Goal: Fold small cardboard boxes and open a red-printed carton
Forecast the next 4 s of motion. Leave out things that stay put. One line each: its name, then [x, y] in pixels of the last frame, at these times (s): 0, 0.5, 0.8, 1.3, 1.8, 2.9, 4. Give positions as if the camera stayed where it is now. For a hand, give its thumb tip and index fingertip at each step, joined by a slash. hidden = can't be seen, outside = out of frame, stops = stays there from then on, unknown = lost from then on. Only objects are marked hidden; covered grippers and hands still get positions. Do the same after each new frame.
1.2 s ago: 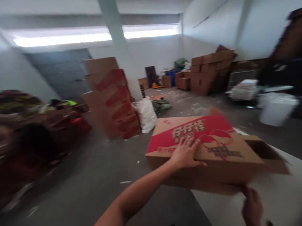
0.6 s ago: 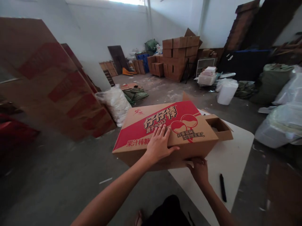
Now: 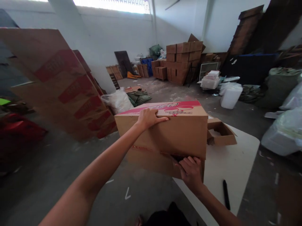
red-printed cardboard carton: [163, 139] [165, 147] [173, 145] [175, 146] [170, 142] [169, 144] [169, 159]
left hand: [168, 118]/[157, 115] [168, 109]/[154, 113] [147, 119]/[139, 111] [128, 158]/[127, 161] [124, 158]/[121, 170] [141, 135]/[136, 127] [122, 127]/[120, 128]
right hand: [178, 163]/[181, 170] [179, 168]/[182, 174] [189, 163]/[191, 165] [186, 167]/[190, 166] [181, 162]/[184, 159] [134, 174]/[133, 175] [108, 200]/[112, 200]

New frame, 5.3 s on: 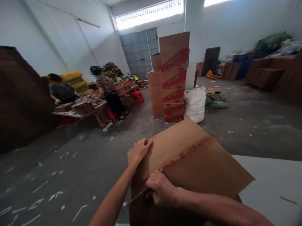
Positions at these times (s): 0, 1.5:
red-printed cardboard carton: [184, 171] [138, 160]
left hand: [151, 141]/[148, 144] [152, 158]/[146, 161]
right hand: [147, 197]/[151, 196] [159, 158]/[154, 158]

